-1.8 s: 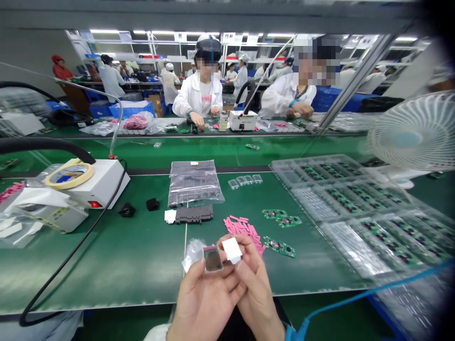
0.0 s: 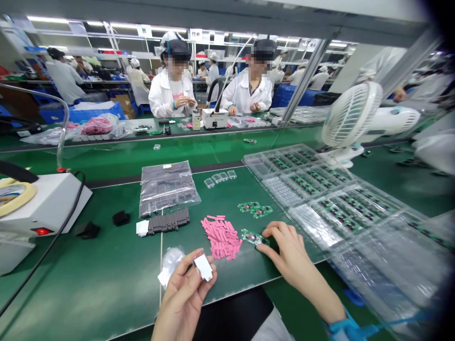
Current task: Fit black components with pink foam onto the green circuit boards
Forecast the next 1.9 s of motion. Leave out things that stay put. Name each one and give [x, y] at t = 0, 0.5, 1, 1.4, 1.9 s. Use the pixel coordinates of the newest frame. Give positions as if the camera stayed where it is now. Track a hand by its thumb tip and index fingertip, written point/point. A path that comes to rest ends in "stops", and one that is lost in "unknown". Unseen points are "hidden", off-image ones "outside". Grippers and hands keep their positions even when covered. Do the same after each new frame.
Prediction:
small dark LCD in clear frame: [202, 269] [201, 272] [204, 274] [207, 276] [211, 279]
green circuit board: [255, 239] [224, 265] [204, 278] [207, 278] [214, 275]
left hand: [199, 266]/[200, 250] [198, 269]/[197, 251] [196, 275]/[192, 254] [204, 279]/[195, 258] [217, 281]/[204, 263]
right hand: [258, 241]/[262, 239] [231, 263]/[237, 287] [214, 277]/[219, 307] [216, 277]/[221, 308] [219, 287]/[220, 285]

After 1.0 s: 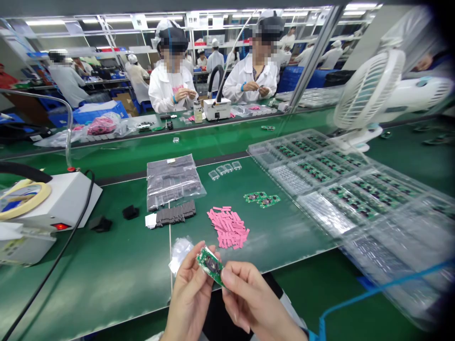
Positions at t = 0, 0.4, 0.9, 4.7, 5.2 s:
green circuit board: [212, 266] [215, 266] [222, 263] [83, 162] [83, 162]
left hand: [204, 263]/[200, 244] [211, 267]/[202, 248] [225, 269]/[211, 252] [137, 210]/[136, 203] [138, 204]/[138, 203]
right hand: [222, 265]/[227, 293] [223, 265]/[230, 293] [227, 274]/[228, 272] unknown

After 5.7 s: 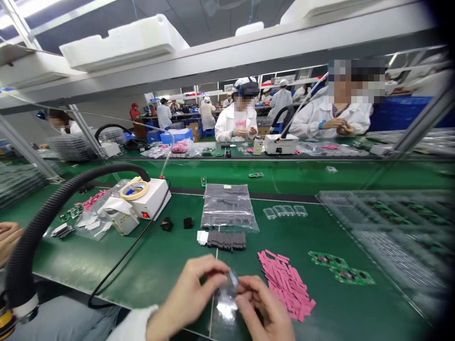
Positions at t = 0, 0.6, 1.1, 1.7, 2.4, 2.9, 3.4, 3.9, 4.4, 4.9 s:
small dark LCD glass: [232, 281] [230, 292] [227, 296] [226, 296] [216, 287] [228, 301] [245, 320] [248, 321] [247, 328] [242, 307]
left hand: [222, 268]/[227, 270] [230, 301]/[234, 284] [226, 302]/[230, 286] [226, 300]/[231, 284] [220, 295]/[219, 282] [225, 304]/[210, 286] [233, 308]/[233, 309] [238, 310]/[237, 313] [237, 308]/[233, 315] [223, 295]/[227, 305]

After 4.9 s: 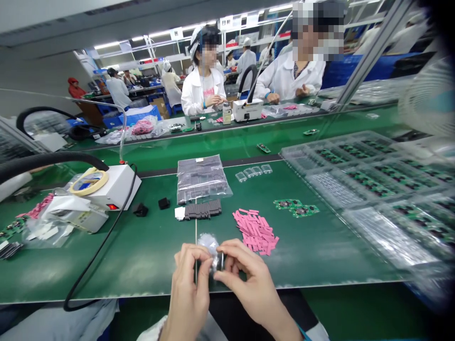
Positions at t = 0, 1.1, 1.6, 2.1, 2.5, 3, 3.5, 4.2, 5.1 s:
small dark LCD glass: [220, 261] [229, 259] [233, 257] [245, 247] [238, 249] [233, 249] [236, 254] [239, 256] [216, 244]
clear plastic frame: [240, 176] [241, 178] [252, 178] [235, 243] [236, 248] [235, 250] [238, 255] [241, 257] [216, 245]
pink foam strip: hidden hidden hidden hidden hidden hidden [257, 212] [239, 246] [216, 235]
left hand: [203, 257]/[207, 264] [243, 184]/[244, 180] [252, 187]/[251, 177] [231, 233]/[232, 227] [234, 245]/[236, 237] [231, 243]/[232, 234] [232, 246]/[234, 240] [237, 252]/[237, 244] [210, 242]/[216, 234]
right hand: [215, 271]/[215, 256] [226, 267]/[226, 251] [228, 267]/[230, 250] [239, 254]/[239, 237] [231, 255]/[229, 240] [257, 226]/[249, 227] [260, 206]/[259, 215] [245, 243]/[250, 255] [221, 212]/[215, 198]

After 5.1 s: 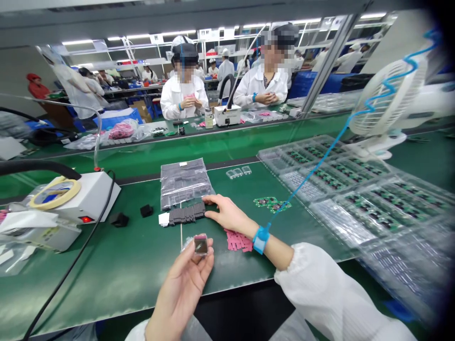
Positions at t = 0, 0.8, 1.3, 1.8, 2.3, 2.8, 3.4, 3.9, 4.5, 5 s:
small dark LCD glass: [201, 246] [196, 256] [190, 263] [183, 268] [183, 270] [181, 270] [170, 288] [176, 283] [191, 259] [196, 259]
clear plastic frame: [201, 247] [196, 257] [190, 264] [183, 269] [183, 271] [181, 271] [170, 289] [176, 284] [191, 260] [196, 260]
pink foam strip: [200, 237] [193, 246] [187, 253] [180, 257] [180, 261] [178, 259] [167, 276] [174, 270] [189, 250] [193, 249]
white backlight plate with black edge: [205, 208] [207, 252] [199, 253] [191, 257] [189, 259] [188, 259] [186, 277] [195, 269] [221, 236] [209, 249]
left hand: [195, 245]/[201, 236] [193, 255]/[200, 246] [186, 261]/[191, 250] [181, 266]/[186, 255] [180, 270]/[184, 258] [179, 270]/[182, 259] [170, 282]/[181, 276] [169, 276]/[188, 268] [186, 254]/[201, 251] [192, 253]/[198, 248]
right hand: [206, 214]/[200, 200] [212, 257]/[210, 260] [201, 262]/[202, 269] [193, 263]/[193, 276] [190, 270]/[193, 278] [193, 263]/[191, 277] [201, 238]/[199, 248] [203, 275]/[202, 244] [221, 244]/[221, 232] [210, 258]/[205, 240]

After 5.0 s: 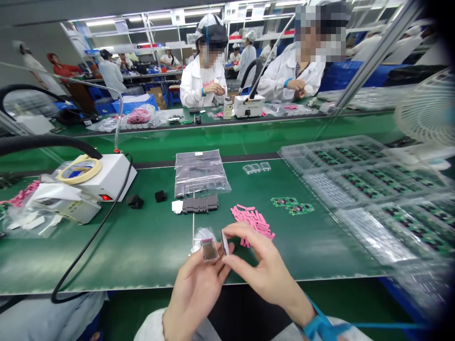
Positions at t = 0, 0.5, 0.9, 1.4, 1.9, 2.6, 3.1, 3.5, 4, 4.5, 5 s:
clear plastic frame: [210, 251] [208, 253] [208, 253] [193, 254] [172, 262] [194, 257] [233, 255] [243, 245] [237, 245] hidden hidden
white backlight plate with black edge: [225, 242] [211, 249] [210, 249] [193, 253] [172, 261] [194, 256] [233, 253] [244, 245] [238, 244] hidden hidden
green circuit board: [301, 209] [301, 209] [301, 209] [301, 209] [301, 209] [301, 209] [301, 209] [293, 209] [251, 243] [250, 258] [250, 261]
left hand: [207, 244]/[213, 240] [208, 243]/[213, 240] [209, 244]/[211, 241] [189, 246]/[198, 246] [162, 257]/[177, 253] [192, 252]/[199, 247] [232, 248]/[232, 242] [241, 242]/[239, 229] [237, 244]/[234, 229] [242, 255]/[236, 236] [244, 259]/[237, 239]
right hand: [225, 252]/[222, 233] [225, 255]/[211, 256] [223, 257]/[207, 259] [238, 244]/[229, 240] [233, 285]/[221, 283] [212, 239]/[201, 237] [244, 263]/[229, 246] [288, 202]/[285, 198] [263, 239]/[265, 253] [261, 257]/[264, 274] [262, 259]/[263, 277]

